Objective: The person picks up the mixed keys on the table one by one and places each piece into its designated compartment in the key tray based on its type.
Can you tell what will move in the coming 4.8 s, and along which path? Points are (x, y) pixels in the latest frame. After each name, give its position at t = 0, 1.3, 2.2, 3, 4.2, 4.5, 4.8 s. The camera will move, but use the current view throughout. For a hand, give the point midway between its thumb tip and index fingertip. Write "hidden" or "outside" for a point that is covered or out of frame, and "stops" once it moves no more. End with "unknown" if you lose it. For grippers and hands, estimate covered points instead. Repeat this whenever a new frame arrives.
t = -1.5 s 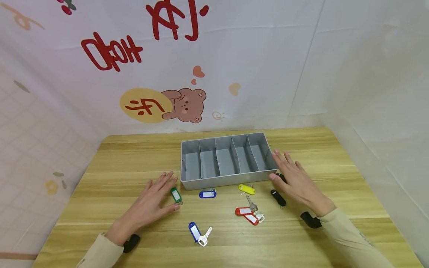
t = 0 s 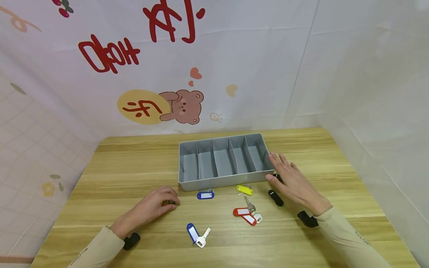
key with green tag: (170, 203) (172, 193) (185, 169) (190, 165) (191, 169) stops
left hand: (178, 208) (170, 191) (184, 162) (191, 159) (185, 164) stops

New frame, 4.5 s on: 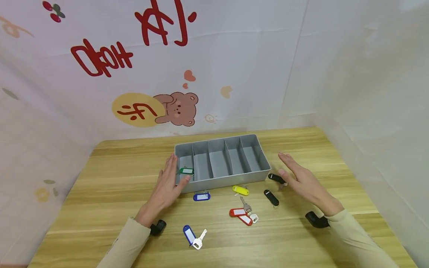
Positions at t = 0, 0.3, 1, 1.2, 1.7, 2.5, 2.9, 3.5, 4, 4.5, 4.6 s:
key with black tag: (276, 179) (276, 179) (276, 179) (276, 179) (277, 178) (277, 179) (286, 182) (276, 176) (267, 175) (250, 170) (245, 170)
right hand: (281, 163) (287, 167) (287, 174) (286, 175) (285, 181) (289, 181) (290, 177) (281, 174) (272, 170) (254, 166) (248, 166)

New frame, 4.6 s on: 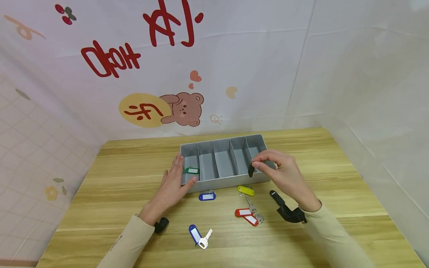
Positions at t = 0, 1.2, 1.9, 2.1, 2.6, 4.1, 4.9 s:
key with black tag: (251, 170) (214, 167) (209, 166) stops
right hand: (254, 166) (213, 163) (206, 162) (206, 162) (204, 159) (261, 171) (278, 191)

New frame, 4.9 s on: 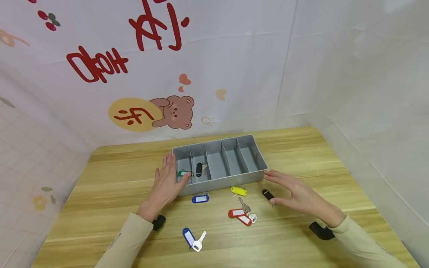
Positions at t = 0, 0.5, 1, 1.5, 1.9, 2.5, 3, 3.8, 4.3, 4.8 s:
key with black tag: (269, 197) (269, 197) (271, 197) (272, 194) (273, 194) (270, 193) (269, 191) (271, 196) (260, 187) (242, 185)
right hand: (269, 190) (270, 200) (271, 204) (273, 202) (275, 203) (274, 203) (276, 199) (274, 192) (265, 184) (245, 180)

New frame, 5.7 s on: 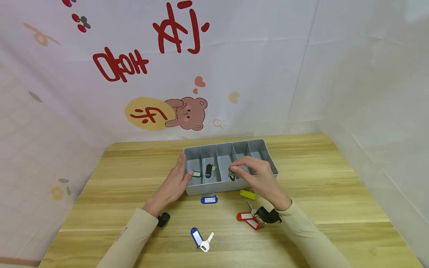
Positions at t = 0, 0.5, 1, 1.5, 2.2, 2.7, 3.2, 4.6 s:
key with black tag: (232, 175) (219, 171) (213, 171) (211, 172) (216, 176) stops
right hand: (232, 171) (217, 165) (211, 164) (208, 164) (213, 157) (228, 161) (246, 175) (256, 218)

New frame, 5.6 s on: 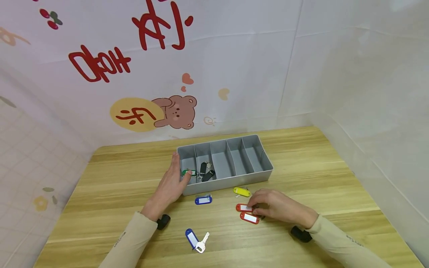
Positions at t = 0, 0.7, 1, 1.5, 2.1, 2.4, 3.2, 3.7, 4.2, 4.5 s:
key with red tag: (244, 208) (246, 203) (248, 202) (248, 201) (246, 190) (242, 184) (232, 172) (225, 165) (222, 160) (221, 159)
right hand: (251, 213) (254, 210) (254, 206) (253, 201) (249, 187) (246, 183) (234, 168) (227, 160) (223, 154) (222, 154)

